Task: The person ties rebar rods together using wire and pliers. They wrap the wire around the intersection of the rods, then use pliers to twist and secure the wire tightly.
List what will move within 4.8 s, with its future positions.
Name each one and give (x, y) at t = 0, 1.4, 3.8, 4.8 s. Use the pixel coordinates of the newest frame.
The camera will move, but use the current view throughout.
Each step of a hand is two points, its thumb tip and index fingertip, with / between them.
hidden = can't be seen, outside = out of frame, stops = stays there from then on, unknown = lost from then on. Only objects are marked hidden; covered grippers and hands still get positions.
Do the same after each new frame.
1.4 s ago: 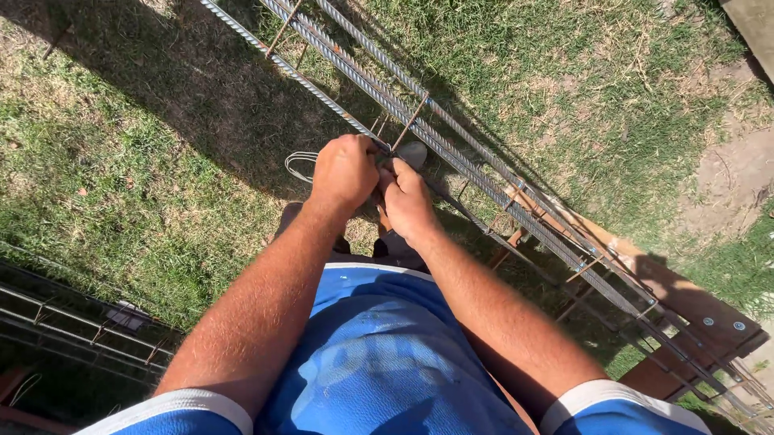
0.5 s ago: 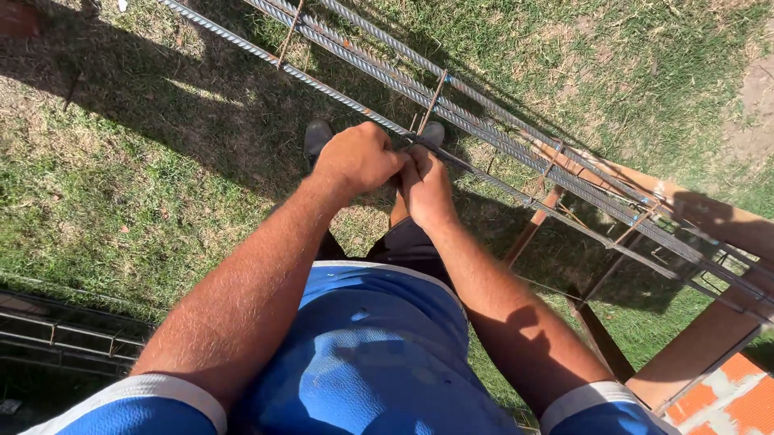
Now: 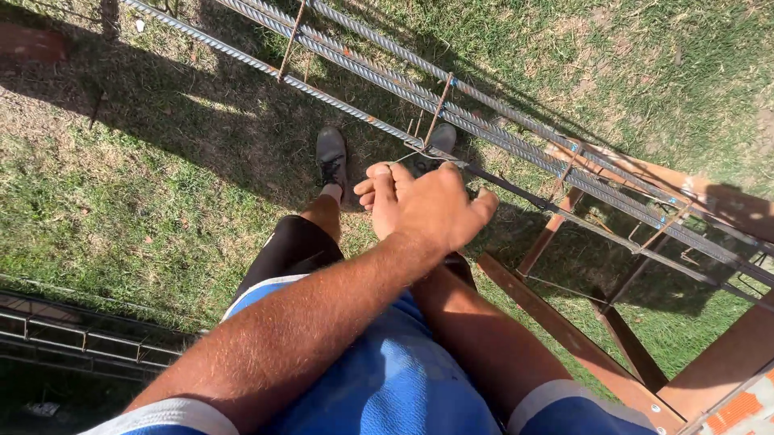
long-handled steel pliers: hidden hidden outside (398, 207)
small coil of tie wire: (414, 156) (443, 221) (458, 210) (437, 204)
left hand: (484, 199)/(454, 198) (431, 129)/(413, 130) (431, 128)/(415, 135) (434, 134)/(418, 138)
right hand: (382, 168)/(372, 175) (380, 165)/(369, 165) outside (387, 211)/(373, 229)

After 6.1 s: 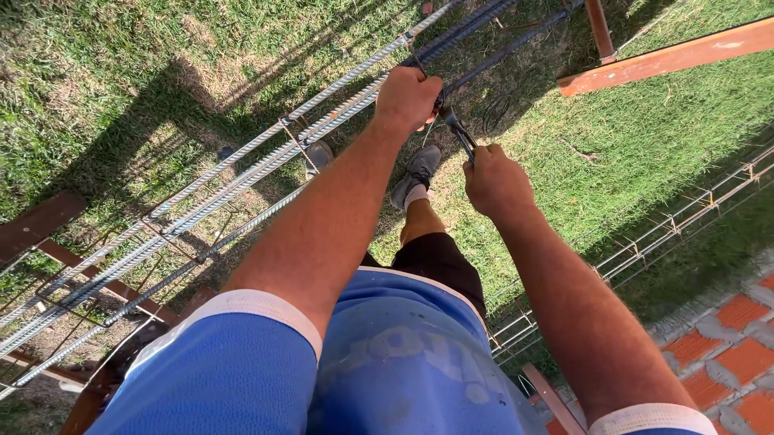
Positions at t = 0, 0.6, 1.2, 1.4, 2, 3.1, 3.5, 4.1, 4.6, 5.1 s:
long-handled steel pliers: (469, 147) (459, 149) (462, 154) (462, 154) (477, 183) (482, 184) (475, 184) (469, 190) (474, 194) (480, 199)
small coil of tie wire: (493, 114) (488, 115) (495, 118) (495, 117) hidden (444, 168) (423, 172) (419, 152) (415, 158) (410, 164)
left hand: (437, 83)/(426, 99) (438, 83)/(433, 99) (436, 82)/(426, 102) (432, 84)/(423, 104) (427, 84)/(418, 101) (536, 255)/(548, 250) (530, 249)/(512, 261) (491, 283)/(516, 268) (546, 297)/(515, 271) (541, 327)/(544, 283)
right hand: (464, 162)/(478, 165) (453, 162)/(468, 172) (452, 157)/(468, 155) (453, 155)/(466, 173) (445, 157)/(456, 176) (444, 149)/(448, 174) (450, 141)/(447, 169) (439, 160)/(443, 182) (447, 142)/(443, 165) (437, 162)/(440, 180)

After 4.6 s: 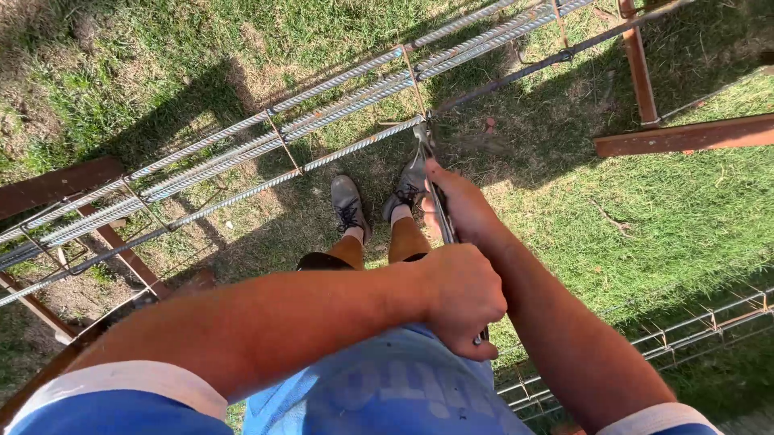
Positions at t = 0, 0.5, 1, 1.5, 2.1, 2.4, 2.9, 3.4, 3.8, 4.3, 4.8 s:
long-handled steel pliers: (444, 220) (444, 224) (436, 218) (445, 223) (440, 222) (438, 219) (440, 217) (448, 220) (446, 267) (441, 304) (578, 189)
small coil of tie wire: (392, 173) (384, 177) (375, 181) (404, 147) (390, 158) (383, 164) (372, 173) (359, 215) (348, 252) (332, 303) (379, 88)
left hand: (495, 348)/(472, 313) (471, 378)/(491, 330) (466, 344)/(453, 319) (479, 352)/(491, 330) (455, 344)/(460, 329) (474, 339)/(496, 327) (438, 341)/(437, 333) (488, 346)/(498, 305) (320, 154)/(328, 162) (367, 280)/(376, 222) (408, 34)/(398, 20)
right hand: (428, 163)/(423, 187) (415, 182)/(415, 200) (407, 164)/(417, 181) (416, 183)/(417, 194) (413, 184)/(417, 189) (412, 175)/(412, 188) (412, 180)/(418, 190) (425, 160)/(421, 192) (409, 235)/(421, 268) (384, 285)/(421, 291) (554, 163)/(540, 191)

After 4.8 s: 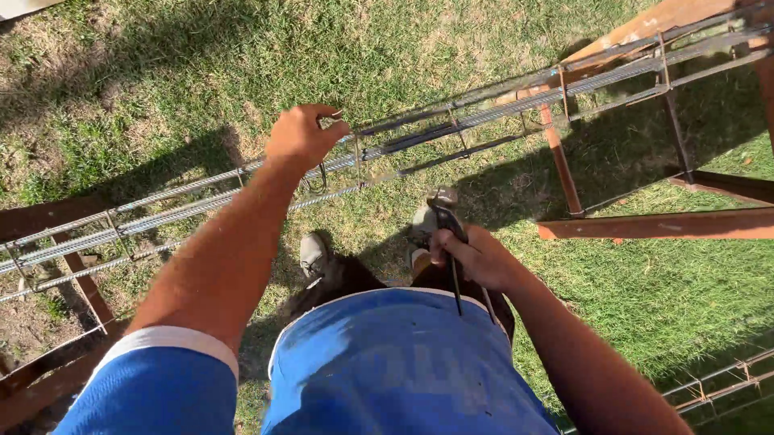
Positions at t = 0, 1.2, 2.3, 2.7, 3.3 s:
long-handled steel pliers: (458, 248) (524, 242) (538, 222) (528, 215) hidden
small coil of tie wire: (322, 163) (349, 169) (316, 169) (285, 275) outside
left hand: (343, 130)/(340, 120) (344, 139)/(342, 143) (340, 127)/(319, 108) (287, 208)/(286, 207) outside/(136, 426)
right hand: (438, 226)/(435, 248) (510, 226)/(501, 252) (525, 205)/(516, 232) (499, 210)/(524, 241) (497, 323)/(491, 298)

